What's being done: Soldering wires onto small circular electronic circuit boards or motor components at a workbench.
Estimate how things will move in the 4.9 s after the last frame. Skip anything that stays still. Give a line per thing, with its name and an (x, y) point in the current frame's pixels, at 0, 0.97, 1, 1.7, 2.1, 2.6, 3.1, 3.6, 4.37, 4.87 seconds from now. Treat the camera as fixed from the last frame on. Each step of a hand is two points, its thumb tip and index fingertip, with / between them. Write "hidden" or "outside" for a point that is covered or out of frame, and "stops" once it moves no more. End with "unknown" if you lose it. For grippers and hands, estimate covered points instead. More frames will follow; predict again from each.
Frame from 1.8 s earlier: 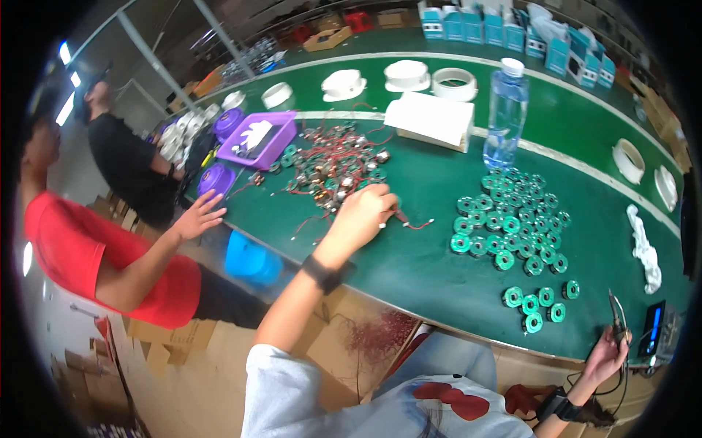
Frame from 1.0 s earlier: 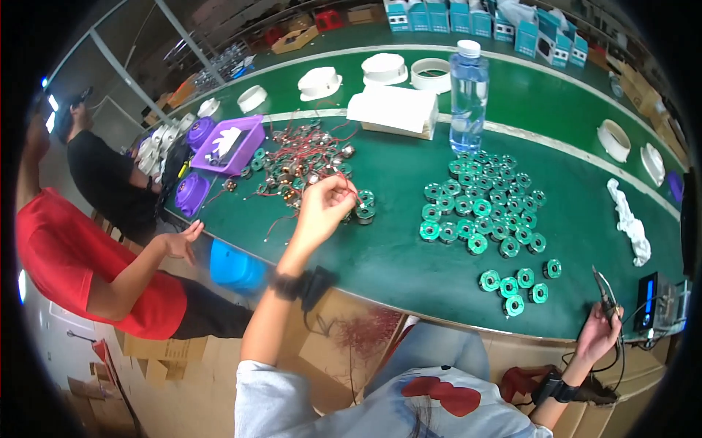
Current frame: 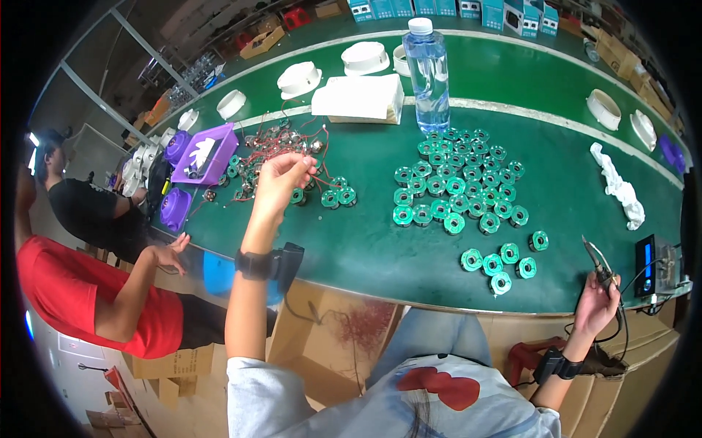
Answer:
soldering iron: (604, 274) (602, 273) (602, 273) (563, 295) (500, 308) (484, 319) (479, 299) (486, 291) (469, 293) (466, 292)
bunch of red and black wires: (317, 175) (387, 192) (392, 196) (396, 250) (382, 257) (376, 261) stops
round green circuit board: (330, 198) (401, 223) (409, 231) (415, 243) (409, 250) stops
round green circuit board: (339, 184) (423, 218) (429, 231) (436, 247) (430, 250) stops
round green circuit board: (347, 196) (401, 242) (409, 249) (419, 263) (418, 269) stops
left hand: (309, 158)/(315, 163) (379, 174)/(389, 175) (385, 181)/(393, 184) (395, 252)/(393, 255) (378, 253)/(379, 258) (362, 255)/(368, 259) (364, 254)/(370, 259) (362, 259)/(367, 263) (368, 263)/(370, 266) (369, 263)/(370, 266)
right hand: (614, 283)/(611, 291) (613, 283)/(610, 291) (613, 283)/(610, 291) (572, 304)/(578, 303) (508, 318)/(517, 312) (493, 325)/(502, 321) (483, 309)/(492, 306) (487, 302)/(498, 299) (474, 303)/(483, 298) (472, 303)/(481, 299)

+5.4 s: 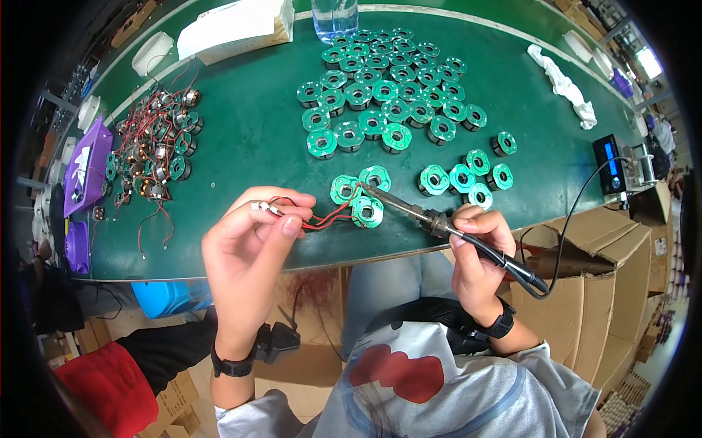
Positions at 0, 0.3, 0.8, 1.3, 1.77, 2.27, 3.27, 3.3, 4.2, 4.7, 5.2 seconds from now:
soldering iron: (440, 223) (440, 224) (446, 226) (444, 226) (450, 232) (453, 241) (431, 237) (431, 237) (427, 237) (442, 236) (446, 225)
bunch of red and black wires: (302, 220) (300, 219) (303, 221) (303, 222) (301, 225) (297, 213) (286, 165) (286, 165) (291, 152) (294, 150) (294, 143)
left hand: (296, 219)/(293, 225) (294, 217)/(297, 219) (285, 220)/(296, 216) (285, 220)/(296, 216) (286, 227)/(298, 219) (281, 211)/(292, 204) (279, 154)/(284, 158) (280, 154)/(284, 158) (286, 142)/(293, 150) (293, 127)/(304, 139) (290, 112)/(304, 127)

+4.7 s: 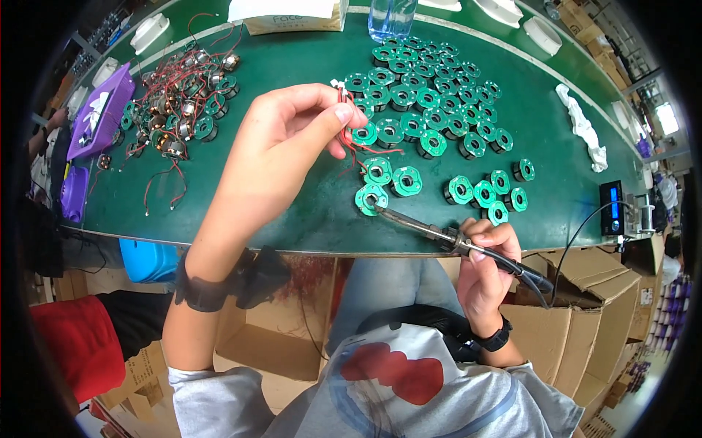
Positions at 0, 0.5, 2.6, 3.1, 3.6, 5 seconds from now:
soldering iron: (460, 243) (465, 234) hidden (428, 204) (427, 205) (577, 206)
bunch of red and black wires: (347, 131) (347, 126) (299, 121) (300, 119) (302, 118) hidden
left hand: (353, 109)/(357, 124) (352, 94)/(358, 112) (278, 118)/(289, 114) (279, 115)/(290, 111) (281, 114)/(293, 110) (252, 291)/(249, 280)

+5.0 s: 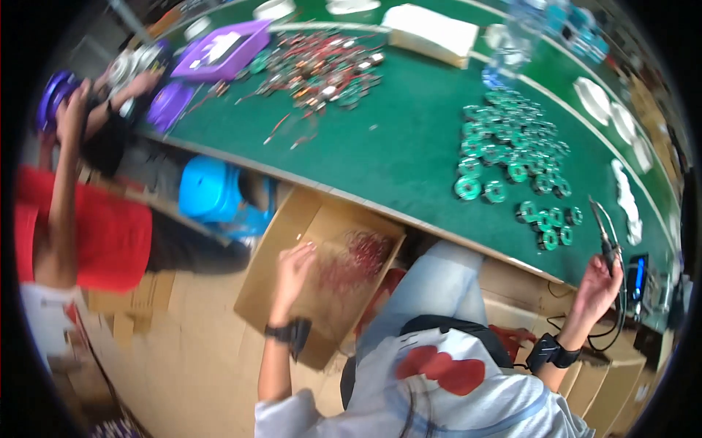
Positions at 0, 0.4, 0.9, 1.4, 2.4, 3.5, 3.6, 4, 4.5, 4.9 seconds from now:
soldering iron: (608, 251) (622, 262) (617, 278) (612, 262) (606, 264) (613, 288) (613, 287) (611, 286) (586, 294) (549, 286)
round green circuit board: hidden hidden hidden hidden hidden (523, 225) (516, 220) (515, 193) stops
red and black wire with plug: hidden hidden hidden hidden hidden (536, 210) (535, 194) (531, 201) (520, 200) (511, 205)
red and black wire with plug: hidden hidden hidden hidden hidden (540, 192) (545, 176) (540, 182) (541, 217) (541, 217)
left hand: (312, 260)/(312, 250) (295, 261)/(296, 256) (300, 112)/(284, 98) (310, 86)/(307, 78) (317, 41)/(310, 44) (546, 194)/(534, 196) (543, 182)/(531, 185) (537, 179)/(526, 180) (520, 188)/(508, 189) (505, 195)/(495, 197)
right hand: (619, 263)/(614, 255) (627, 274)/(625, 268) (624, 291)/(621, 287) (618, 275)/(616, 270) (614, 279)/(613, 272) (621, 301)/(619, 298) (621, 302)/(620, 297) (618, 299)/(618, 296) (601, 302)/(598, 302) (555, 295)/(562, 292)

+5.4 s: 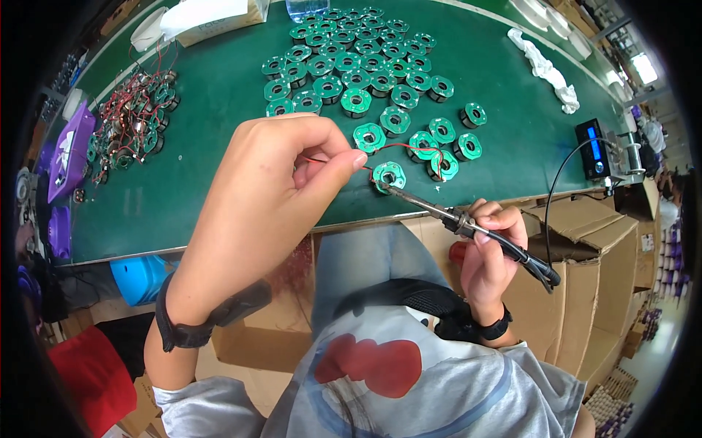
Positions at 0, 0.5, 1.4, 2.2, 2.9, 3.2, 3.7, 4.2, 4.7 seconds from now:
soldering iron: (463, 223) (460, 221) (460, 221) (530, 213) (569, 223) (545, 207) (464, 184) (438, 181) (435, 182)
round green circuit board: (369, 137) (369, 137) (369, 137) (369, 137) (367, 139) (367, 141) (353, 142) stops
red and black wire with plug: (417, 148) (417, 148) (417, 148) (417, 148) (438, 179) (356, 171) (329, 135) (332, 146) hidden
left hand: (350, 160)/(338, 168) (360, 165)/(346, 171) (358, 164)/(348, 169) (230, 295)/(221, 292) (402, 175)/(408, 157) (342, 155)/(345, 150) (310, 144)/(321, 135) (300, 147)/(296, 150) (301, 151)/(296, 154)
right hand: (475, 234)/(487, 226) (473, 231)/(486, 223) (472, 231)/(483, 224) (549, 229)/(547, 226) (586, 244)/(583, 241) (567, 223)/(564, 221) (484, 195)/(492, 189) (454, 190)/(465, 185) (452, 191)/(463, 186)

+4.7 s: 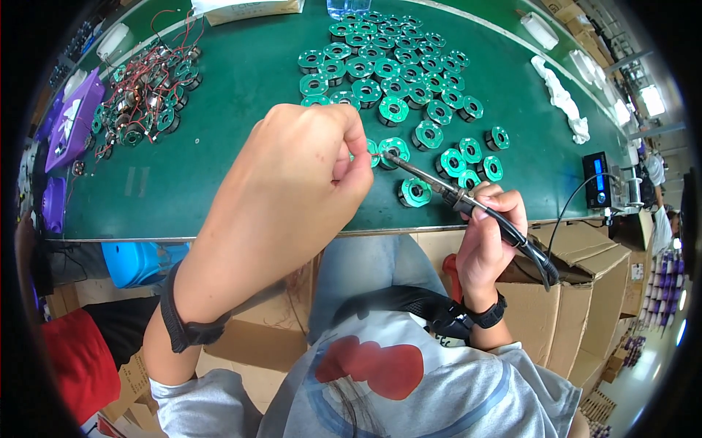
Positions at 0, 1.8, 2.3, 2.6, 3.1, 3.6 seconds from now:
soldering iron: (462, 200) (460, 201) (458, 201) (482, 196) (462, 200) hidden
red and black wire with plug: hidden (363, 139) (369, 133) (346, 140) (361, 147) hidden
left hand: (345, 154)/(340, 157) (357, 132)/(356, 122) (347, 132)/(357, 114) (338, 133)/(341, 126) (337, 142)/(339, 139) (342, 144)/(342, 141)
right hand: (476, 210)/(488, 207) (473, 215)/(485, 209) (471, 214)/(483, 212) (498, 205)/(507, 205) (476, 212)/(486, 210) unknown

